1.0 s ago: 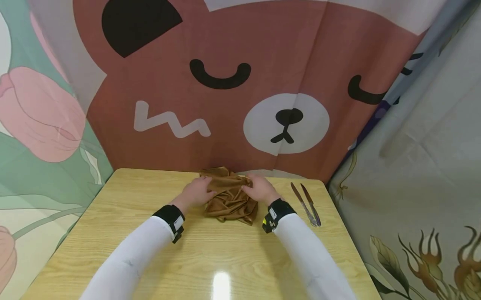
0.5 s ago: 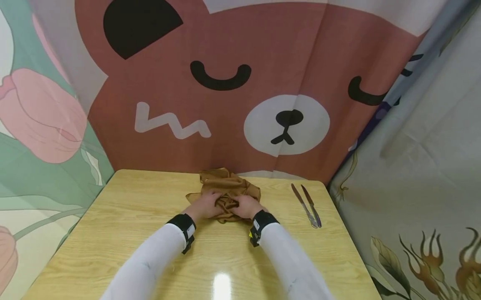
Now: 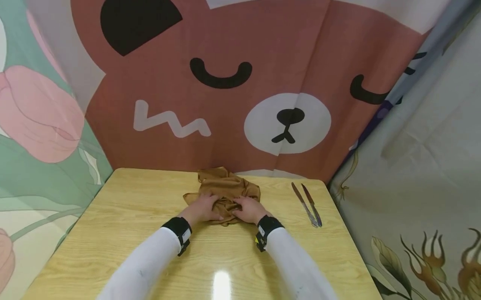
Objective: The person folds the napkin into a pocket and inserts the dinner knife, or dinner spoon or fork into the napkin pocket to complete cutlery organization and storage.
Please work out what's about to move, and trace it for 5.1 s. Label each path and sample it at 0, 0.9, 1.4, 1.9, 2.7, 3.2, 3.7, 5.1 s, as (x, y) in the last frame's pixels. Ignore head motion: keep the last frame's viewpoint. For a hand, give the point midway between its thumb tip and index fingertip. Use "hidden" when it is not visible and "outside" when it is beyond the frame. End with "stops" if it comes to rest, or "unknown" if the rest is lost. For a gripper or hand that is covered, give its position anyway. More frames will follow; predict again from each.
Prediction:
brown cloth napkin: (226, 195) (225, 197) (227, 198) (227, 198) (226, 199) (225, 200) (220, 203) (220, 208)
left hand: (224, 207) (212, 209) (194, 213) (190, 212) (187, 199) (184, 206) (177, 209) (205, 233)
right hand: (234, 206) (240, 209) (232, 234) (230, 231) (239, 232) (240, 231) (254, 222) (239, 241)

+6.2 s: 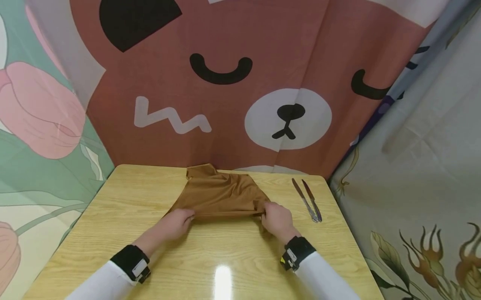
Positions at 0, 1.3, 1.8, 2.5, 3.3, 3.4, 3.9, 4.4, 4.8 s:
brown cloth napkin: (220, 196) (222, 214) (221, 220) (222, 226) (222, 226) (222, 226) (227, 221) (220, 223) (220, 224)
left hand: (197, 220) (183, 259) (182, 256) (193, 234) (198, 234) (198, 234) unknown
right hand: (267, 215) (273, 250) (270, 252) (276, 218) (268, 203) (270, 200) (276, 178) (246, 217) (245, 214)

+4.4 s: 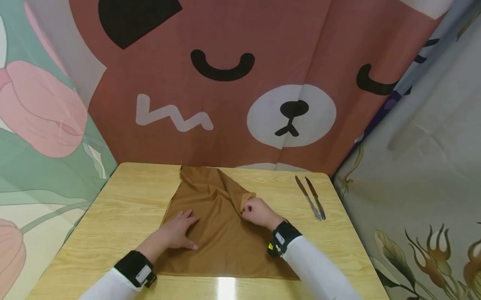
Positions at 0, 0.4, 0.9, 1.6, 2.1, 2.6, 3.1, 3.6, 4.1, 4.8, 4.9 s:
left hand: (200, 233) (200, 231) (205, 221) stops
right hand: (248, 215) (248, 213) (251, 206) (274, 173) (270, 173) (246, 194) (263, 198) (265, 201) (263, 202) (253, 212) (253, 212)

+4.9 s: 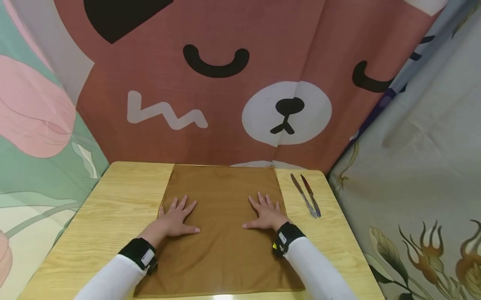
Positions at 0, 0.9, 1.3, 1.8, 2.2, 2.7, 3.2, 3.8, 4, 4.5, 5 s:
left hand: (199, 215) (188, 247) (186, 248) (184, 255) (183, 257) (184, 255) (182, 234) (153, 212) (145, 211) (152, 200) (160, 186)
right hand: (248, 211) (261, 249) (269, 257) unknown

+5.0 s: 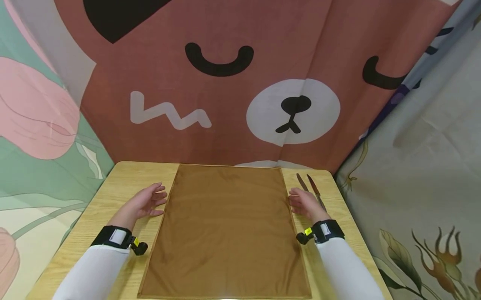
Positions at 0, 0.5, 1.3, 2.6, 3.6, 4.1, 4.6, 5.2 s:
left hand: (164, 186) (167, 177) (167, 173) (179, 171) (183, 169) (184, 168) (182, 163) (183, 156)
right hand: (293, 191) (291, 181) (289, 176) (282, 175) (279, 179) (278, 172) (282, 167) (285, 165)

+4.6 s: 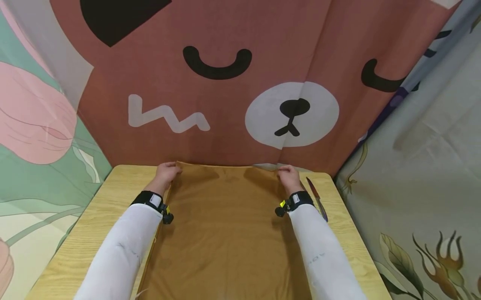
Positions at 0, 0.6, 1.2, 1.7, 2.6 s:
brown cloth napkin: (226, 227) (227, 225) (227, 216) (227, 205) (228, 189)
left hand: (180, 166) (181, 160) (176, 148) (172, 139) (168, 128)
right hand: (281, 170) (284, 168) (286, 155) (292, 144) (300, 136)

